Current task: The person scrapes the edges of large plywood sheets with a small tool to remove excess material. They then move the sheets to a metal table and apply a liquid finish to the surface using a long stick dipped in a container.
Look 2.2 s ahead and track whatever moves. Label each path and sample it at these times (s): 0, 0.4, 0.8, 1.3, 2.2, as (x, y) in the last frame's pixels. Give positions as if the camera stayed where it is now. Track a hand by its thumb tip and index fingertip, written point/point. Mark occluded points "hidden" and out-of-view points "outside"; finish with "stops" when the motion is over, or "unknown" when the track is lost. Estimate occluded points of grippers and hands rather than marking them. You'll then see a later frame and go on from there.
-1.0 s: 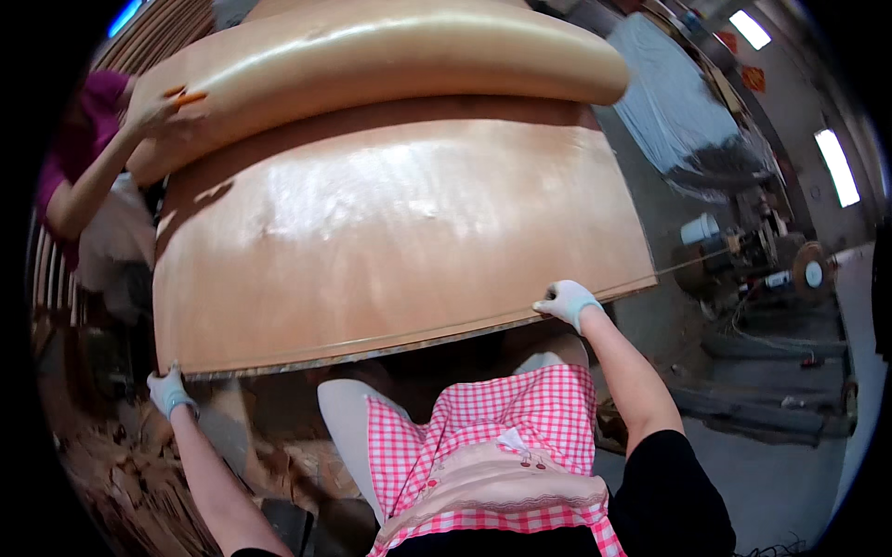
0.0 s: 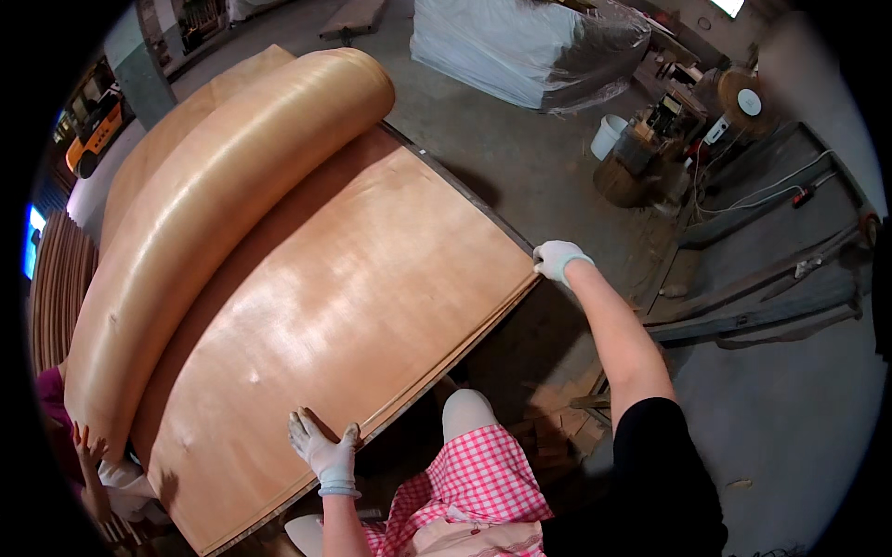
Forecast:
long thin brown tape strip: (453, 355) (605, 203) (464, 368) (412, 455) (287, 491)
left hand: (352, 430)/(296, 408) (352, 427)/(301, 411) (395, 451)/(372, 441) (363, 489)/(357, 481) (213, 537)/(217, 542)
right hand: (538, 271)/(537, 264) (538, 258)/(546, 255) (394, 437)/(398, 432) (340, 505)/(345, 497) (446, 361)/(459, 354)

